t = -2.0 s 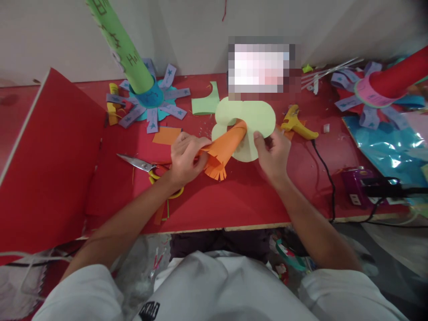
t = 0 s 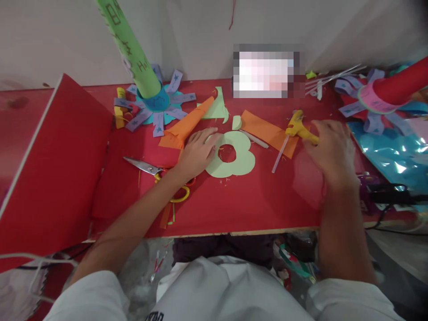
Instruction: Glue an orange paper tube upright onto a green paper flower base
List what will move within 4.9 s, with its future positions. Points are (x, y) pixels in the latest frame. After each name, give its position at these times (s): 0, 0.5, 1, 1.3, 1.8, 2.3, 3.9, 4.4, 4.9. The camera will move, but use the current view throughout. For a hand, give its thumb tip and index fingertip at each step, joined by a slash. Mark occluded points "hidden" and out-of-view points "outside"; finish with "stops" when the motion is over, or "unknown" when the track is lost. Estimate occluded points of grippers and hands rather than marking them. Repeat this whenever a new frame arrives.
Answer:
yellow hot glue gun: (299, 128) (298, 130) (290, 130) (253, 156) (251, 160) (250, 160) (371, 122) (356, 118) (311, 123)
left hand: (212, 145)/(220, 137) (212, 147)/(220, 139) (215, 142)/(218, 144) (225, 141)/(218, 141) (230, 147)/(223, 149) (227, 148)/(224, 151) (244, 139)/(245, 144) (292, 128)/(296, 126) (247, 133)/(247, 138)
right hand: (304, 138)/(309, 122) (308, 140)/(308, 127) (283, 138)/(286, 132) (257, 155)/(251, 148) (254, 157)/(247, 150) (252, 158)/(246, 153) (340, 119)/(326, 125) (325, 120)/(312, 123) (285, 133)/(281, 132)

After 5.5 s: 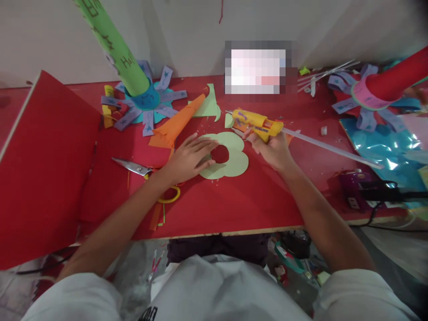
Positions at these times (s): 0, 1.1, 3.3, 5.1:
green paper flower base: (221, 155) (219, 156) (179, 103) (225, 165)
yellow hot glue gun: (259, 124) (249, 133) (281, 116) hidden
left hand: (212, 160)/(219, 146) (203, 154)/(201, 145) (160, 112)/(158, 113) (209, 163)/(216, 151)
right hand: (249, 133)/(246, 137) (242, 141)/(240, 142) (269, 124)/(262, 128) unknown

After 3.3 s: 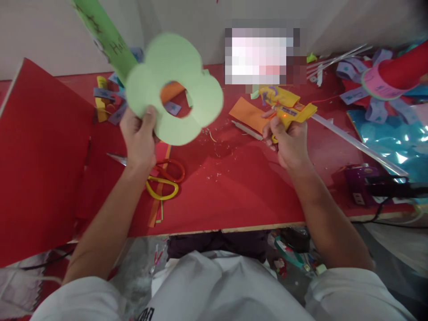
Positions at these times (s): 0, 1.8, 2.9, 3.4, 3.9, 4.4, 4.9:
green paper flower base: (175, 93) (225, 160) stops
yellow hot glue gun: (286, 106) hidden (249, 142) (253, 142) (258, 143) (263, 145) (267, 149)
left hand: (154, 103)/(153, 105) (208, 158)/(215, 146) stops

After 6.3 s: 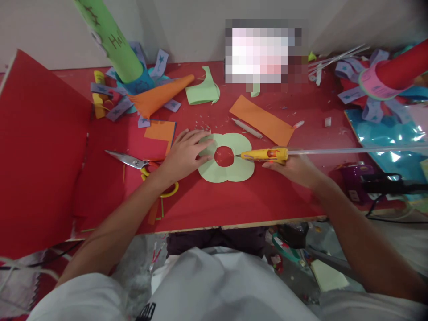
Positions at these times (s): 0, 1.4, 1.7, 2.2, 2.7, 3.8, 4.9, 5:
yellow hot glue gun: (267, 155) (262, 168) (260, 168) (257, 168) (251, 167) (241, 161) (239, 157) (238, 156)
left hand: (211, 155)/(216, 142) (211, 155)/(215, 142) (211, 156)/(215, 142) (216, 165)/(216, 139) (214, 165)/(215, 139) (212, 167)/(215, 139) stops
right hand: (261, 163)/(262, 161) (256, 176)/(259, 177) (254, 176)/(262, 176) (250, 176)/(262, 176) (244, 172)/(259, 174) (235, 168)/(246, 169) (233, 163)/(246, 163) (232, 161)/(245, 163)

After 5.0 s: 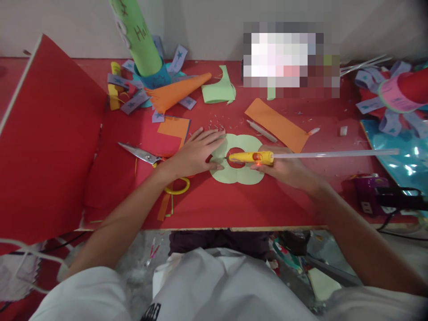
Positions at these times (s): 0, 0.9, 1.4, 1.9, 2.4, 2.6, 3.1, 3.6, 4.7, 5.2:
orange paper tube: (177, 92) (177, 92) (177, 92) (177, 92) (177, 92) (177, 92) (177, 92) (177, 92) (205, 79) (218, 78)
yellow hot glue gun: (254, 158) (254, 155) (256, 153) (258, 150) (273, 145) (285, 145) (322, 146) (322, 141) (328, 142) (328, 142)
left hand: (227, 169)/(229, 138) (225, 169)/(228, 139) (224, 168)/(228, 139) (224, 168)/(229, 139) (223, 168)/(228, 139) (222, 154)/(228, 134) (209, 137)/(215, 132) (206, 133)/(213, 127) (220, 102)/(213, 69) (225, 101)/(225, 69)
right hand: (249, 163)/(259, 165) (248, 160)/(261, 163) (250, 158)/(258, 160) (252, 155)/(256, 153) (263, 152)/(274, 160) (276, 152)/(279, 148) (319, 161)/(322, 144) (338, 149)/(339, 131) (262, 140)/(251, 139) (256, 144)/(253, 138)

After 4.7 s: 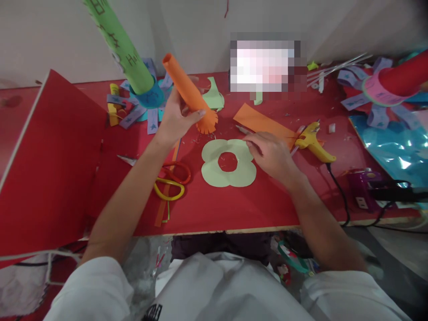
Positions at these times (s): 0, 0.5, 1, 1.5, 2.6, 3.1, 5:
orange paper tube: (190, 94) (201, 92) (197, 84) (197, 90) (190, 93) (193, 93) (220, 119)
green paper flower base: (228, 162) (228, 162) (228, 162) (228, 162) (228, 163) (243, 158) (280, 137)
left hand: (206, 113)/(196, 85) (210, 111)/(207, 84) (209, 102)/(203, 80) (208, 103)/(203, 81) (202, 107)/(200, 78) (203, 111)/(196, 87) (233, 148)/(230, 115)
right hand: (250, 143)/(241, 143) (246, 147)/(244, 142) (244, 146)/(244, 142) (246, 144)/(247, 142) (249, 147)/(248, 145) (257, 139)/(253, 136) (290, 125)/(292, 111)

